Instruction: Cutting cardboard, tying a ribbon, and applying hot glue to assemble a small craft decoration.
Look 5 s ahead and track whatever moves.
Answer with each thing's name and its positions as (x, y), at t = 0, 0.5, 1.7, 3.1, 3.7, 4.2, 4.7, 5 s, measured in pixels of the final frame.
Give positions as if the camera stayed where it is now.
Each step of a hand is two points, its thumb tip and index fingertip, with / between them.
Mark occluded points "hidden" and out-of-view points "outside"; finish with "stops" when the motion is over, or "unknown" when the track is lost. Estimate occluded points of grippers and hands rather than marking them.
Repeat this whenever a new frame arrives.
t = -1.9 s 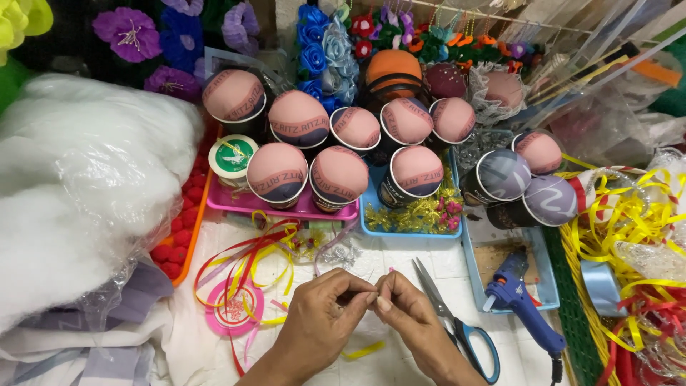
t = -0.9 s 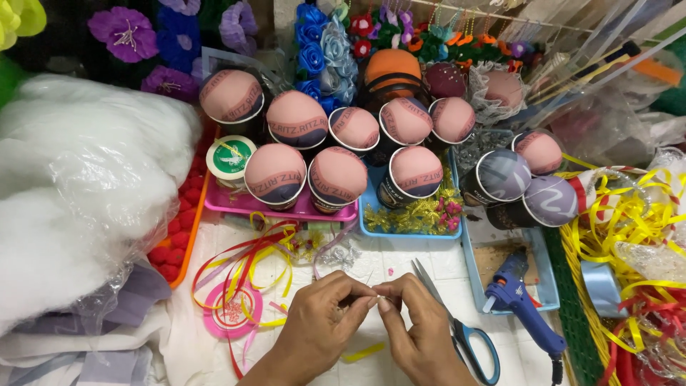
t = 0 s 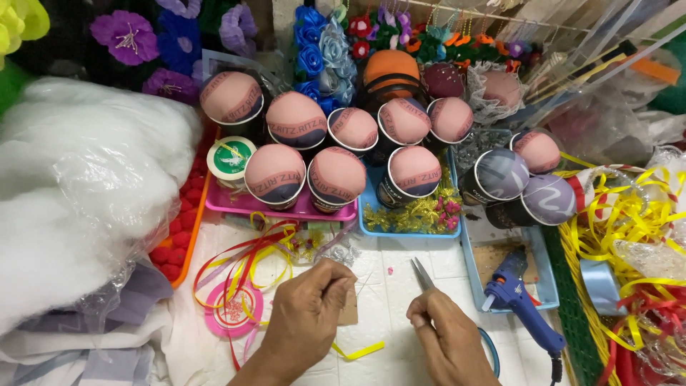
left hand: (345, 280)/(348, 288) (389, 356)/(387, 359) (293, 319)/(290, 315) (375, 298)/(374, 279) (394, 264)/(397, 264) (391, 277)/(395, 268) (379, 270)/(380, 264) (367, 269)/(367, 264)
right hand: (422, 315)/(414, 326) (415, 276)/(417, 291) (477, 277)/(475, 262) (424, 280)/(408, 275) (427, 280)/(412, 273) (414, 286)/(399, 275) (408, 283)/(393, 274) (408, 285)/(394, 275)

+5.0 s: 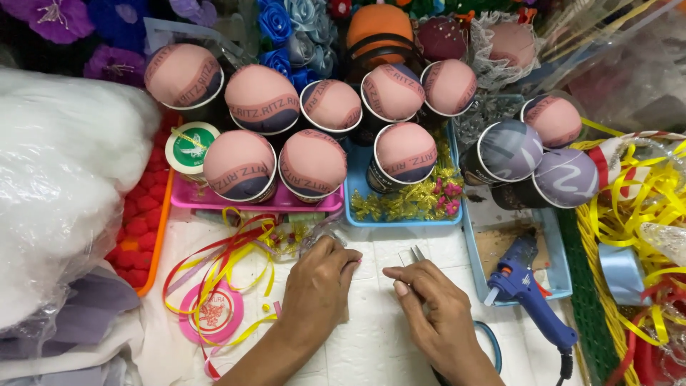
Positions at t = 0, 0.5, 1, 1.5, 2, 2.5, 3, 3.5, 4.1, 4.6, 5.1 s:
short yellow ribbon strip: (331, 361) (331, 361) (331, 361) (326, 288) (339, 284) (340, 286) (316, 313) (316, 315) (326, 301) (343, 286) (332, 279)
thin sewing needle with thread: hidden hidden (403, 268) hidden hidden hidden hidden hidden hidden hidden (386, 240)
left hand: (357, 263)/(358, 256) (355, 264)/(355, 250) (303, 288)/(301, 278) (328, 291)/(315, 288) (328, 287)/(330, 292) (333, 295)/(334, 287) (292, 253)/(286, 247) (292, 261)/(288, 253) (299, 266)/(298, 251) (332, 300)/(340, 296) (322, 296)/(332, 292)
right hand: (399, 284)/(384, 273) (400, 284)/(384, 268) (407, 288)/(412, 232) (368, 258)/(356, 247) (374, 259)/(345, 236) (353, 274)/(344, 289) (347, 276)/(352, 288) (344, 280)/(352, 291) (348, 275)/(354, 287) (357, 269)/(364, 284) (383, 259)/(381, 267)

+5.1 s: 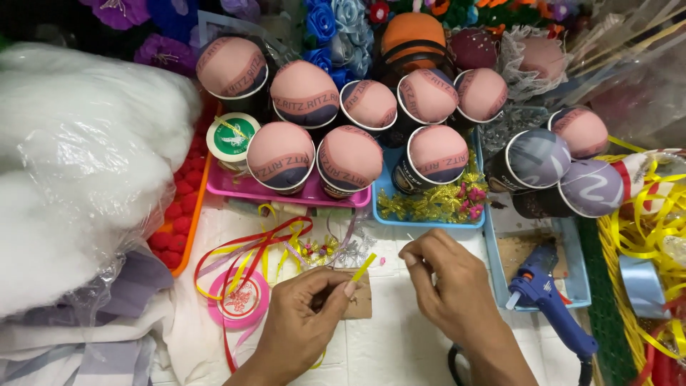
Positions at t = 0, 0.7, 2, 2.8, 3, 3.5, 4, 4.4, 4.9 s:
short yellow ribbon strip: (362, 270) (373, 282) (389, 291) (394, 297) stops
blue hot glue gun: (543, 294) (543, 294) (468, 356) (461, 344) (463, 341) stops
thin sewing needle with thread: (411, 238) hidden (404, 266) stops
left hand: (351, 287)/(359, 284) (361, 297)/(371, 315) (378, 311)/(382, 307) (378, 315)/(381, 314) stops
right hand: (411, 255)/(409, 262) (421, 287)/(411, 265) outside/(476, 351) (487, 364)/(475, 360) (495, 353)/(478, 356) (486, 363)/(481, 353) (495, 356)/(479, 354) (487, 363)/(480, 352) (487, 365)/(482, 354)

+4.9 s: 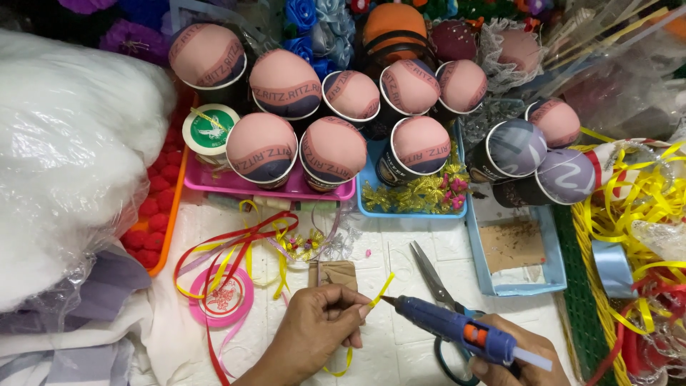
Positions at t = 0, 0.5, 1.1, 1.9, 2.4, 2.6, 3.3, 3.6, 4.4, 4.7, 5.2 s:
short yellow ribbon strip: (382, 291) (382, 291) (379, 287) (386, 293) (378, 292) (373, 287) (362, 289) (362, 288) (358, 286) (358, 282) (361, 291)
blue hot glue gun: (450, 327) (450, 328) (529, 293) (528, 283) stops
left hand: (367, 310)/(369, 310) (368, 311)/(370, 308) (364, 308)/(366, 306) (371, 314)/(373, 310) (365, 307)/(365, 308) (363, 302)/(360, 310) (361, 298)/(362, 299) (361, 298)/(363, 300) (354, 288)/(363, 291) (357, 294)/(362, 285) (353, 299)/(362, 291)
right hand: (471, 352)/(466, 342) (470, 354)/(469, 347) (526, 321)/(541, 307) (430, 300)/(410, 293) (392, 277)/(398, 289) (389, 279)/(393, 291) (372, 290)/(369, 292) (374, 292)/(368, 293) (378, 298)/(363, 282) (380, 299)/(362, 280) (366, 284)/(372, 293)

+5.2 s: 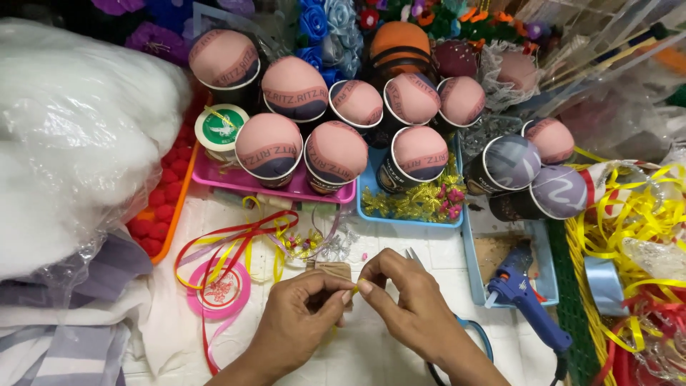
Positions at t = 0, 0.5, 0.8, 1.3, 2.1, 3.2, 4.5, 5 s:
short yellow ribbon strip: (355, 288) (352, 277) (346, 276) (344, 267) (347, 265) (330, 316) (338, 298) (338, 295)
left hand: (347, 297)/(357, 290) (344, 286)/(348, 281) (342, 282)/(348, 275) (341, 273)/(342, 274) (345, 270)/(349, 272) (338, 271)/(343, 273) (346, 285)/(348, 290) (345, 287)/(348, 288)
right hand: (360, 281)/(366, 291) (367, 260)/(366, 270) (347, 266)/(357, 273) (352, 260)/(351, 265) (356, 263)/(356, 268) (356, 267)/(346, 264) (344, 266)/(342, 273) (345, 265)/(340, 271)

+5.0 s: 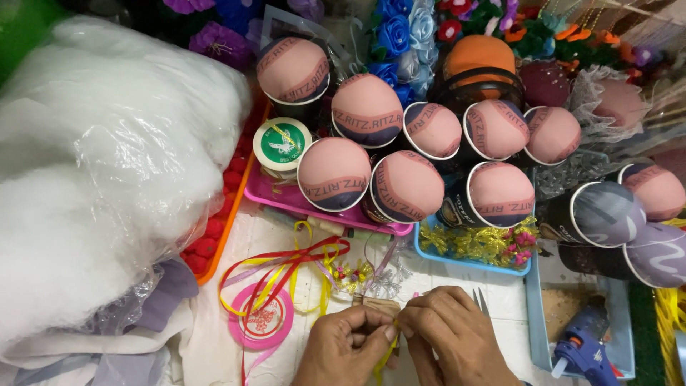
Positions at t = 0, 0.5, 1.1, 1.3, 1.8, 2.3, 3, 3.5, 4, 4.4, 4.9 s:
short yellow ribbon strip: (390, 345) (394, 321) (392, 324) (383, 312) (377, 307) (369, 299) (391, 316) (390, 317) (385, 313) (383, 335) (382, 332)
left hand: (394, 330)/(396, 332) (386, 324)/(393, 328) (387, 331)/(392, 334) (378, 318)/(384, 317) (374, 313)/(376, 306) (365, 305)/(367, 297) (381, 319)/(388, 317) (383, 322)/(389, 317) (380, 315)/(386, 314) (380, 315)/(390, 305) (376, 315)/(385, 307)
right hand: (409, 322)/(399, 325) (407, 322)/(403, 317) (405, 323)/(405, 330) (421, 307)/(417, 306) (481, 284)/(474, 286) (427, 306)/(432, 304) (409, 315)/(407, 319) (414, 318)/(405, 325) (409, 323)/(393, 316) (405, 323)/(393, 314) (402, 318)/(396, 307)

